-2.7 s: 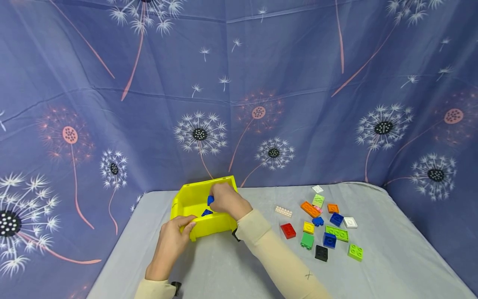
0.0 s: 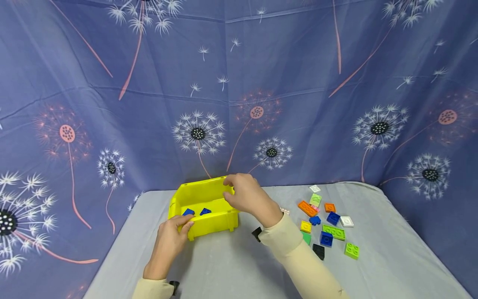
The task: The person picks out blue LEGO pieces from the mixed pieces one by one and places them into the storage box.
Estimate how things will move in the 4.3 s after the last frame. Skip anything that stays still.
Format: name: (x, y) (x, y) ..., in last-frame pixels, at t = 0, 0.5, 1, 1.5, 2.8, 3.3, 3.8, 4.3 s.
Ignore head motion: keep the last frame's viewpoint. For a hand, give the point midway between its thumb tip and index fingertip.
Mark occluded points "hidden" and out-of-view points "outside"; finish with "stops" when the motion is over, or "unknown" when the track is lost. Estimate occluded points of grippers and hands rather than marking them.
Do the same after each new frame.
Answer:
right hand: (227, 190) (243, 190) (266, 197) (288, 203) (322, 216) (320, 221) stops

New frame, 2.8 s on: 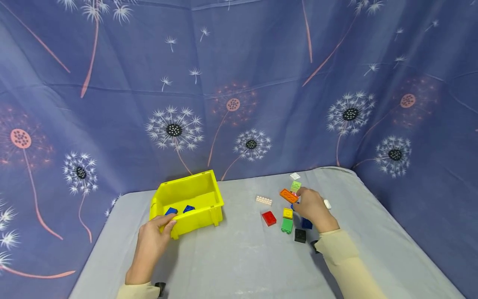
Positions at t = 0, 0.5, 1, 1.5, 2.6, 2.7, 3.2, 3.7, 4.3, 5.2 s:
small blue LEGO piece: (294, 207) (293, 206) (293, 205) (293, 205) (294, 196) (293, 196) (284, 193) (277, 191) (267, 190) (252, 186)
right hand: (302, 202) (300, 206) (300, 208) (301, 207) (298, 199) (297, 198) (288, 194) (281, 192) (272, 189) (256, 186)

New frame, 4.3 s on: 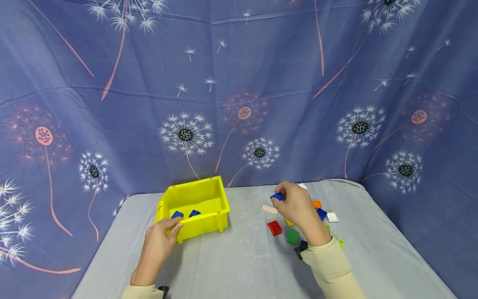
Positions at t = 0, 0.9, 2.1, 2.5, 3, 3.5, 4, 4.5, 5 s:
small blue LEGO piece: (277, 197) (263, 192) (243, 184) (234, 182) (225, 181) (218, 185) (213, 195) (209, 198) (211, 199)
right hand: (279, 198) (264, 194) (244, 186) (236, 185) (226, 183) (218, 186) (213, 195) (209, 199) (209, 200)

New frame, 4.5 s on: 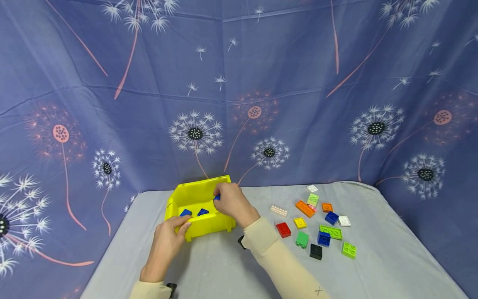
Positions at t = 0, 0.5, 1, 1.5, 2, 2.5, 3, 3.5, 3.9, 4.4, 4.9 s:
right hand: (218, 199) (217, 200) (218, 199) (223, 195) (234, 192) (250, 193) (273, 192) (296, 192) (315, 191) (336, 192) (335, 206)

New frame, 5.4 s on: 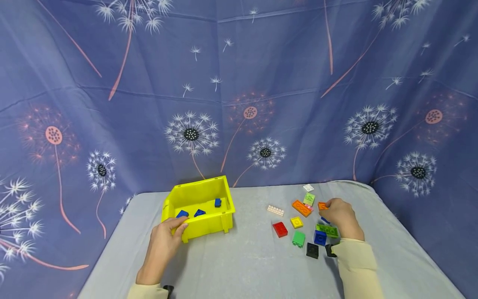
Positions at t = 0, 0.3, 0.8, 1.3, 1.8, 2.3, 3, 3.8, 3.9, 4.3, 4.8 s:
blue square LEGO brick: (326, 218) hidden hidden hidden (329, 206) (328, 200) (322, 190) (306, 179) (301, 177) (282, 175) (255, 177)
right hand: (331, 214) (332, 219) (331, 221) (332, 221) (332, 213) (329, 203) (321, 192) (305, 177) (300, 175) (282, 173) (254, 175)

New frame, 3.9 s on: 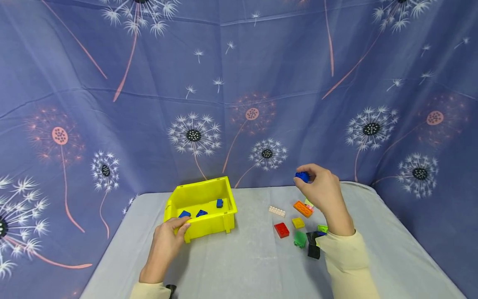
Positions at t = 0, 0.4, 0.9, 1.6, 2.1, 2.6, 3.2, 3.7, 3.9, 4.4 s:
blue square LEGO brick: (302, 177) (284, 175) (258, 176) (231, 180) (219, 185) (213, 187) (207, 188) (210, 197) (211, 200) (214, 209)
right hand: (302, 176) (283, 173) (256, 176) (229, 182) (217, 187) (212, 189) (208, 192) (214, 199) (216, 200) (218, 203)

